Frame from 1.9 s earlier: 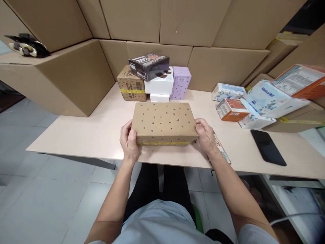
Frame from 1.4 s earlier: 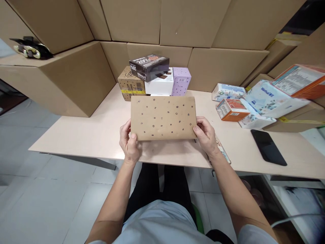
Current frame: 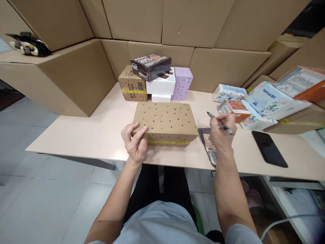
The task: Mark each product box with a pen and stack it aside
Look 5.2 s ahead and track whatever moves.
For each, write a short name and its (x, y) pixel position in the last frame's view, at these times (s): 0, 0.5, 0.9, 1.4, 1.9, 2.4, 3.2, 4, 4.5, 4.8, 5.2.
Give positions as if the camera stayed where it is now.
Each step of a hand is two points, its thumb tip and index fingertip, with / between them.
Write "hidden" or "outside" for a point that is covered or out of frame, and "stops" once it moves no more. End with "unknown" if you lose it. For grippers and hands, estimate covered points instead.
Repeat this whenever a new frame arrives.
black pen: (220, 123) (221, 108) (207, 106) (226, 113) (193, 144) stops
smartphone in patterned clear case: (209, 146) (209, 146) (209, 146) (209, 146) (210, 144) (211, 142) (200, 157) (183, 148) (183, 148) (185, 147) (229, 145)
right hand: (213, 116)/(216, 118) (202, 109)/(202, 114) (191, 112)/(192, 117) (209, 108)/(205, 107) (195, 134)/(186, 130) (204, 146)/(212, 137) (215, 147)/(188, 139) (199, 137)/(173, 131) (199, 137)/(173, 132) (200, 137)/(175, 130) (238, 145)/(223, 131)

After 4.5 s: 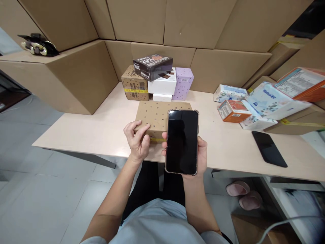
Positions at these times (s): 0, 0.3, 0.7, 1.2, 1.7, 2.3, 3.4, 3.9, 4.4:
large dotted brown box with yellow tape: (156, 118) (156, 118) (156, 118) (156, 118) (157, 118) (171, 108) (212, 87) (233, 70) (235, 78)
smartphone in patterned clear case: (182, 142) (184, 142) (226, 142) (211, 139) (219, 146) stops
left hand: (147, 136)/(149, 125) (147, 136)/(149, 125) (146, 137)/(149, 125) (145, 137)/(144, 122) (118, 126)/(130, 117) (127, 124)/(138, 115) (166, 125)/(159, 114) (166, 138)/(164, 128) (167, 140)/(167, 129)
right hand: (198, 134)/(173, 129) (199, 134)/(174, 127) (235, 142)/(222, 129) (206, 143)/(211, 138) (174, 142)/(187, 111) (200, 129)/(207, 104) (203, 109)/(207, 90) (218, 89)/(232, 67) (219, 91)/(226, 74)

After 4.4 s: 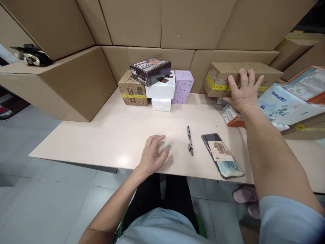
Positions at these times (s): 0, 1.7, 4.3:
large dotted brown box with yellow tape: (239, 79) (225, 79) (222, 85)
purple patterned box: (183, 86) (183, 86) (158, 132)
left hand: (166, 149)/(165, 137) (165, 148)/(167, 144) unknown
right hand: (222, 94)/(228, 75) (213, 83)/(224, 84) (177, 131)/(177, 133)

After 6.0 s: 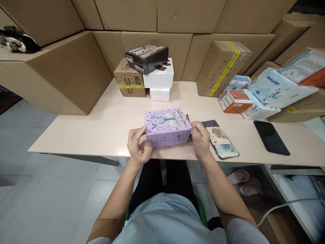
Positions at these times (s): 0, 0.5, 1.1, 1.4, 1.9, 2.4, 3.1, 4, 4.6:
black pen: (188, 120) (188, 120) (210, 113) (214, 108) (199, 107) (196, 110) (206, 109) (190, 115) (190, 115)
smartphone in patterned clear case: (220, 139) (220, 139) (220, 139) (220, 139) (220, 139) (220, 139) (220, 139) (213, 133) (239, 135)
purple patterned box: (168, 127) (167, 127) (168, 127) (174, 130) stops
left hand: (148, 141)/(147, 127) (150, 139)/(153, 133) (151, 134)/(153, 128) (156, 140)/(158, 133) stops
right hand: (191, 128)/(190, 134) (186, 132)/(183, 125) (201, 117)/(209, 110) (222, 94)/(205, 101) (182, 104)/(184, 109) (179, 109)/(180, 115) (196, 103)/(194, 102) (209, 141)/(218, 132) (256, 132)/(215, 121)

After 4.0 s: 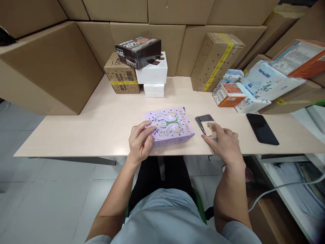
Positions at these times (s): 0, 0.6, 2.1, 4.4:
smartphone in patterned clear case: (208, 127) (233, 128) (174, 146) (218, 133)
left hand: (151, 136)/(156, 128) (151, 136)/(155, 128) (150, 137)/(155, 129) (139, 132)/(141, 121)
right hand: (204, 135)/(213, 127) (250, 125)/(211, 116) (185, 133)/(160, 131) unknown

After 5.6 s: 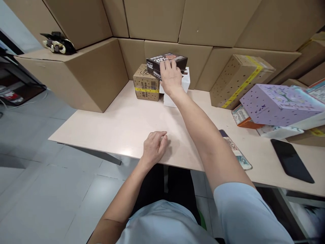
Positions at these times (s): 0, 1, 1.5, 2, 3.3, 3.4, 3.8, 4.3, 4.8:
black pen: (206, 139) (206, 139) (205, 135) (203, 135) (220, 131) (220, 131) (226, 131) (229, 134) (231, 130)
dark brown printed snack box: (167, 66) (184, 135) (187, 136) (173, 126) (189, 130) (189, 129) (189, 124) (190, 127) (196, 126)
left hand: (165, 136)/(167, 134) (172, 139)/(168, 126) (186, 165)/(181, 138) (161, 142)/(162, 125) (165, 143)/(167, 124) (165, 143)/(167, 124) (167, 142)/(164, 123) (166, 142)/(160, 124) (169, 146)/(168, 128)
right hand: (155, 65)/(159, 64) (205, 120)/(197, 129) (203, 132)/(200, 132) (204, 132)/(199, 129) (208, 124)/(204, 125) (209, 124)/(205, 125) (215, 122)/(210, 122) (216, 122)/(211, 122) (212, 124)/(214, 120)

